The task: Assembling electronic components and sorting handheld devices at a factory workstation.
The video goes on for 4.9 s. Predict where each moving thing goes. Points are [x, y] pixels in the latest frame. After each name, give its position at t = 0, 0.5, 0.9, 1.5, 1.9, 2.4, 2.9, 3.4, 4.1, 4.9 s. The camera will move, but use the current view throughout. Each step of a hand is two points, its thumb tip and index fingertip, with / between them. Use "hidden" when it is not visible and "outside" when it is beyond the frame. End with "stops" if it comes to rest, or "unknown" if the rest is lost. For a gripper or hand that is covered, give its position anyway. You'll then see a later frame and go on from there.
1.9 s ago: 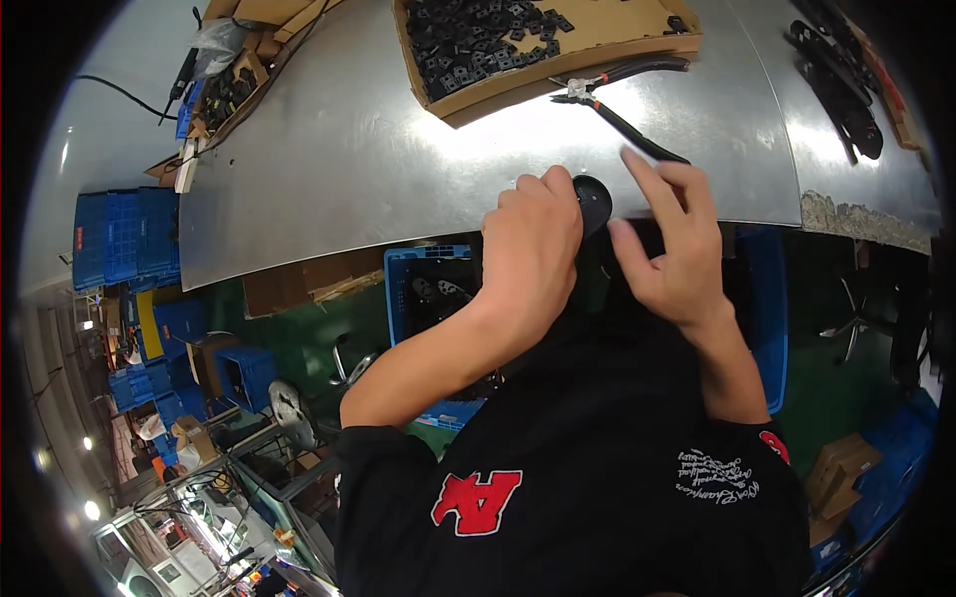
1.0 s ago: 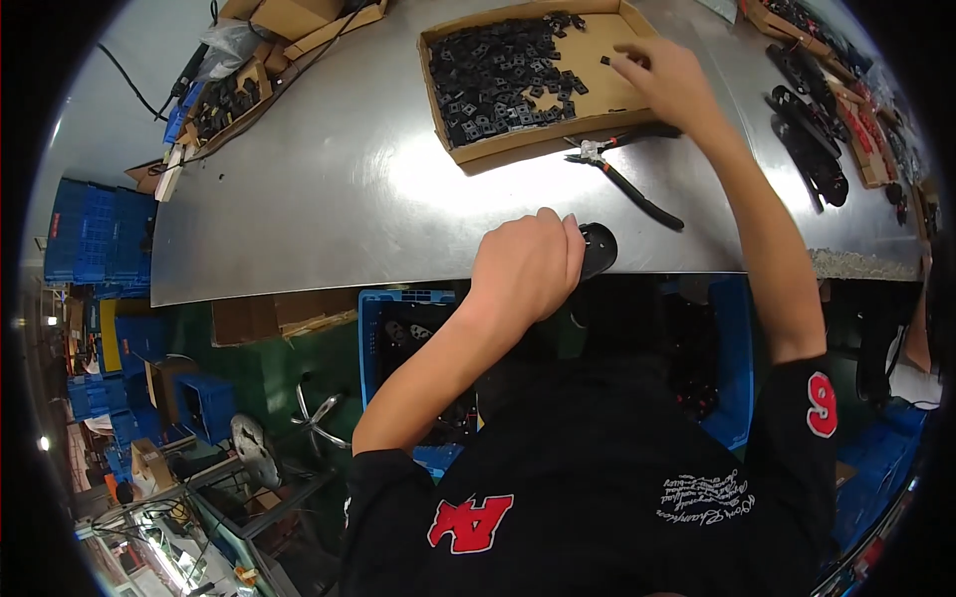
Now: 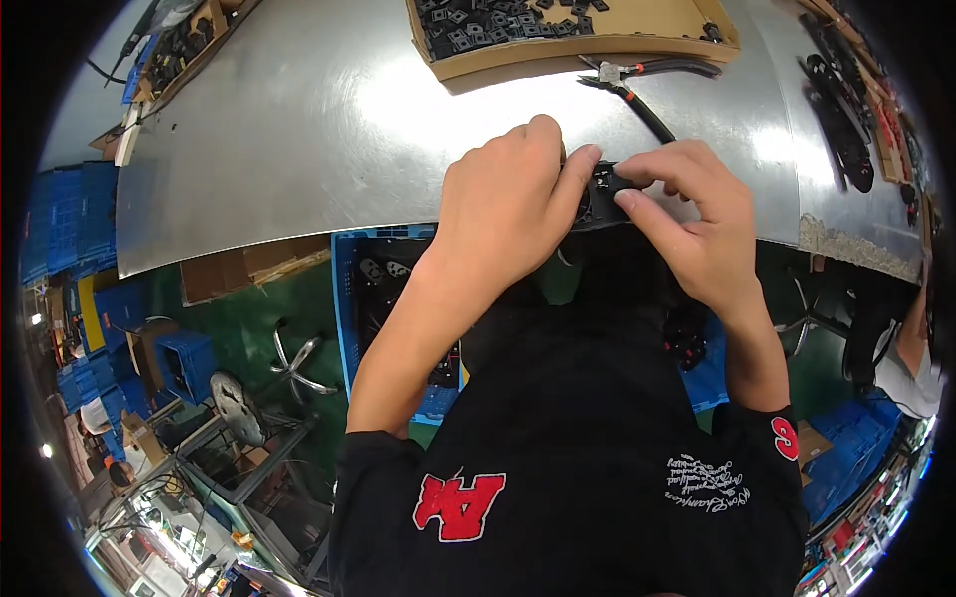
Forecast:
black oval plastic device housing with red wire: [596, 200] [597, 207] [599, 209] [602, 208] [602, 194] [592, 190] [601, 189] [616, 199] [608, 198] [623, 191]
cutting pliers with black and orange handles: [633, 84] [633, 84] [633, 84] [633, 84] [633, 84] [732, 150] [769, 153] [636, 164] [584, 174] [623, 171]
left hand: [594, 158]/[544, 166] [598, 155]/[550, 169] [599, 156]/[548, 171] [600, 156]/[551, 170] [600, 155]/[537, 171] [591, 149]/[528, 171] [601, 149]/[541, 173] [603, 159]/[548, 176] [564, 155]/[541, 174] [555, 185]/[555, 180]
right hand: [641, 194]/[635, 165] [634, 191]/[628, 167] [629, 191]/[626, 160] [639, 205]/[623, 177] [693, 153]/[693, 125] [743, 112]/[782, 108] [844, 86]/[772, 23] [891, 150]/[718, 77] [887, 206]/[705, 123] [892, 244]/[715, 43]

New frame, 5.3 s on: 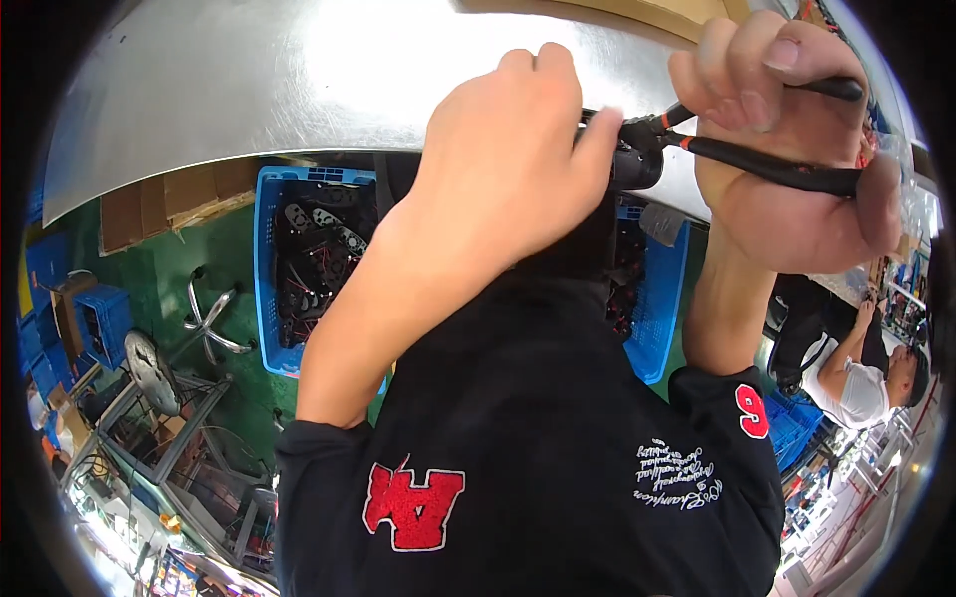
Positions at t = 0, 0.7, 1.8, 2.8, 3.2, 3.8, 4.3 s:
cutting pliers with black and orange handles: [696, 131] [733, 132] [664, 120] [766, 25] [748, 154] [736, 144] [741, 139]
left hand: [602, 129]/[564, 102] [616, 181]/[601, 115] [631, 191]/[589, 140] [615, 188]/[578, 124] [614, 190]/[586, 129] [611, 182]/[604, 120] [626, 188]/[590, 124]
right hand: [910, 211]/[825, 51] [898, 216]/[851, 88] [887, 268]/[737, 39] unknown

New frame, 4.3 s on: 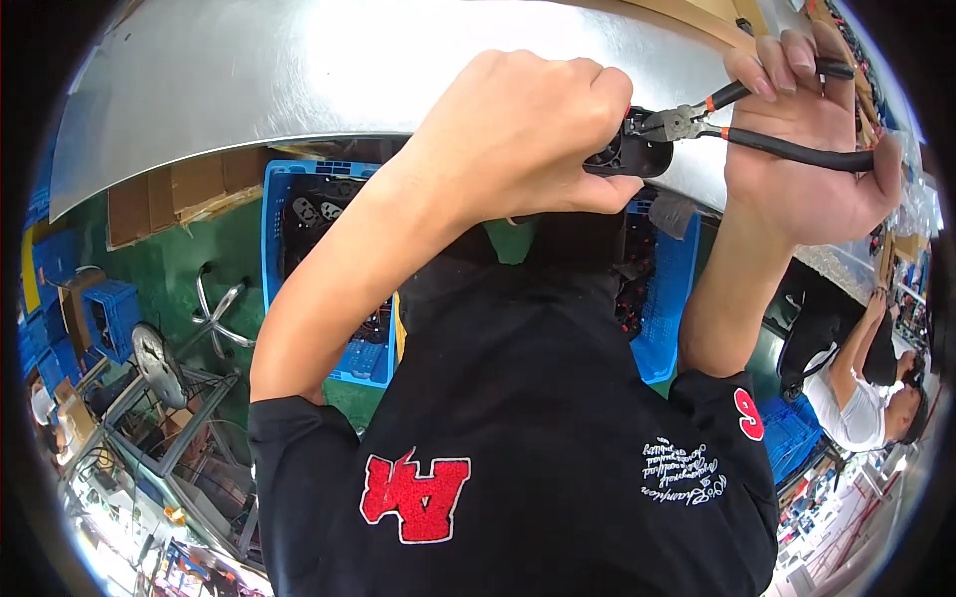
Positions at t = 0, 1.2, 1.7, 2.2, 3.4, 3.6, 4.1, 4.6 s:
black oval plastic device housing with red wire: [623, 148] [612, 144] [592, 159] [606, 139] [625, 143] [634, 140] [633, 140] [648, 144]
cutting pliers with black and orange handles: [735, 118] [690, 107] [706, 57] [731, 108] [703, 103] [698, 92] [717, 91] [720, 90]
left hand: [624, 175]/[584, 112] [618, 173]/[573, 114] [605, 173]/[581, 121] [606, 172]/[588, 107] [630, 165]/[582, 113] stops

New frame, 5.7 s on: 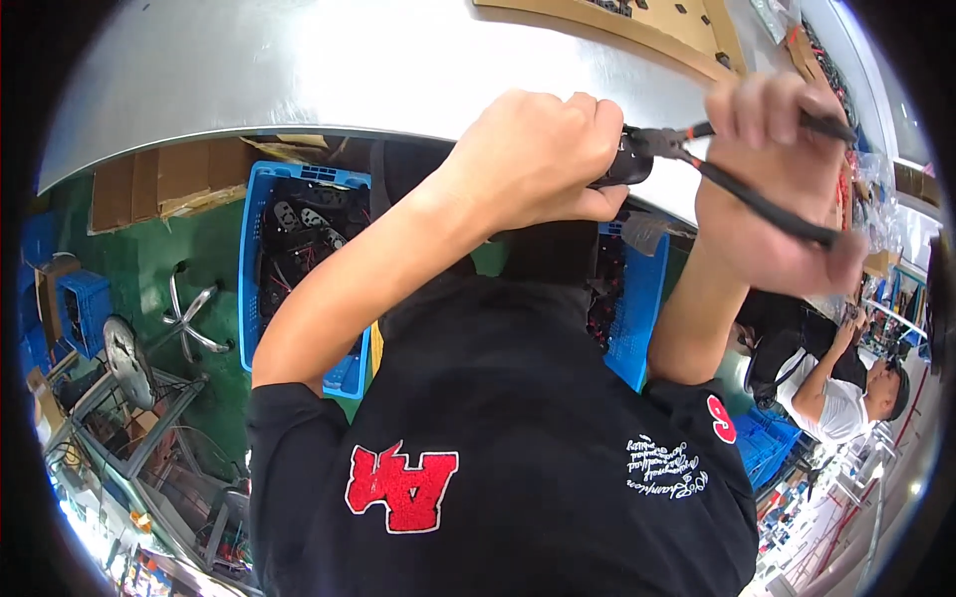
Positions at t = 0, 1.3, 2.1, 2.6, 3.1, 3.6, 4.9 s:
black oval plastic device housing with red wire: [620, 160] [637, 172] [603, 167] [588, 178] [619, 221] [666, 274] [784, 123]
cutting pliers with black and orange handles: [715, 152] [667, 103] [734, 136] [644, 66] stops
left hand: [612, 176]/[583, 132] [614, 181]/[588, 142] [589, 190]/[583, 139] [617, 214]/[595, 131] [643, 253]/[635, 202] [666, 262]/[657, 252] [446, 39]/outside
right hand: [874, 282]/[816, 90] [875, 262]/[778, 95] [807, 182]/[784, 147] [682, 100]/[705, 96] [672, 237]/[644, 228] [702, 253]/[681, 257] outside/[689, 7]

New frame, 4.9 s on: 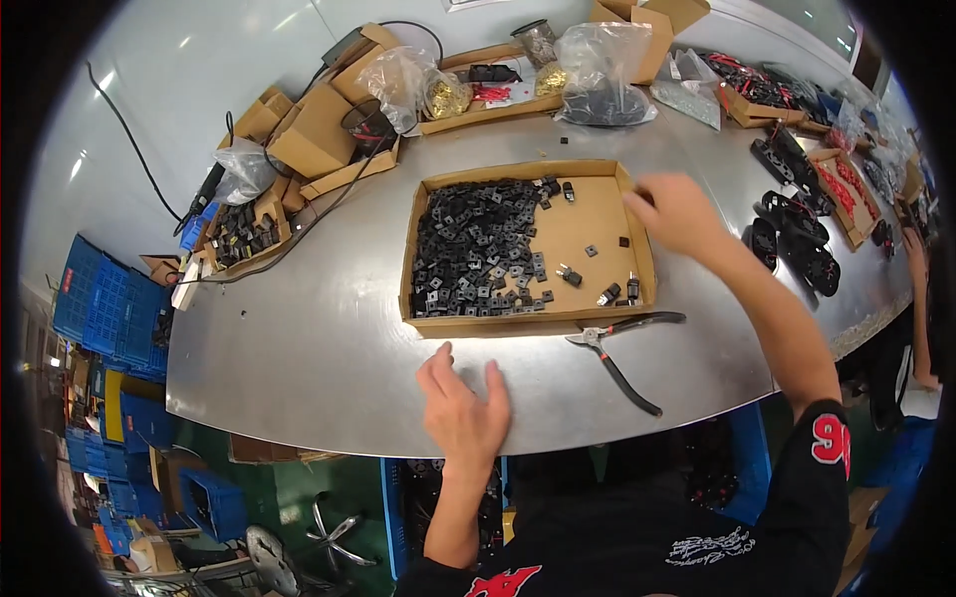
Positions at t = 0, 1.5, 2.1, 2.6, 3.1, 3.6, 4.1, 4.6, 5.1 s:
left hand: [490, 367]/[454, 347] [489, 324]/[456, 287] [471, 358]/[451, 317] [479, 394]/[443, 333] [485, 408]/[448, 339] [494, 384]/[453, 303] [485, 377]/[449, 297] [480, 370]/[448, 293] [466, 331]/[435, 262]
right hand: [629, 201]/[643, 202] [617, 400]/[640, 341] [607, 418]/[624, 363] [597, 426]/[601, 372] [584, 463]/[583, 437] [567, 480]/[566, 470] [580, 531]/[577, 524] outside outside

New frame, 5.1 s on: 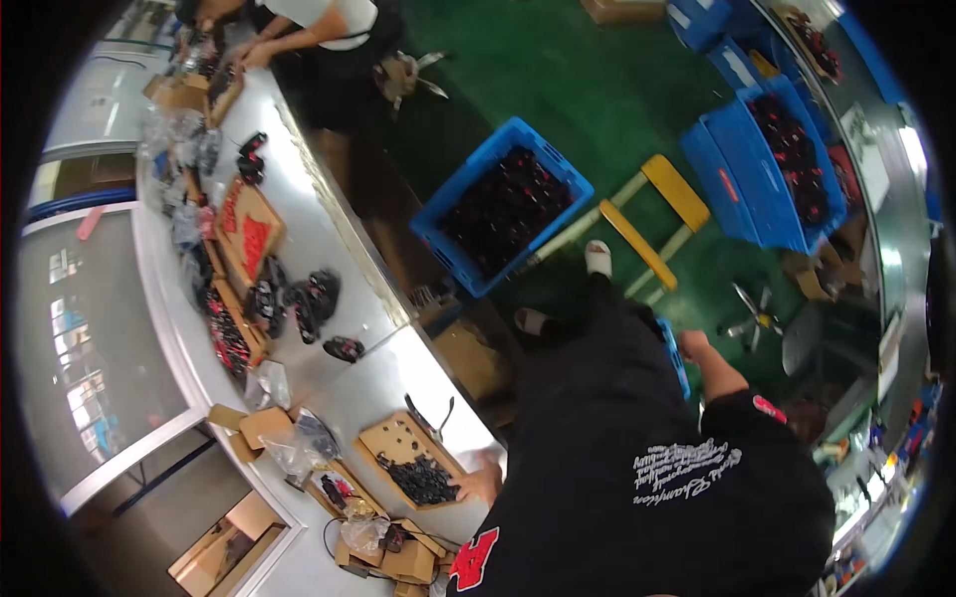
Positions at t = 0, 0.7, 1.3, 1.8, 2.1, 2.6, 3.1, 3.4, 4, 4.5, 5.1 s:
yellow wooden chair with metal frame: [639, 240] [667, 197] [645, 235] [646, 245] [675, 225] [641, 164] [467, 181] [637, 207] [651, 354] [701, 370] [802, 229]
left hand: [482, 451]/[453, 481] [476, 446]/[459, 465] [486, 421]/[477, 440] [496, 397]/[487, 412] [499, 381]/[493, 391] [496, 287]/[502, 297] [316, 201]/[201, 230] [516, 372]/[474, 380] [676, 438]/[666, 459] [663, 388]/[649, 406] [778, 331]/[771, 348]
right hand: [679, 337]/[682, 348] [675, 239]/[670, 246] [664, 285]/[655, 290] [667, 291]/[654, 298] [708, 282]/[694, 287] [746, 205]/[737, 208] [616, 119]/[610, 116] [637, 143]/[629, 129] [563, 250]/[537, 229] [681, 187]/[687, 193] [778, 330]/[734, 291]

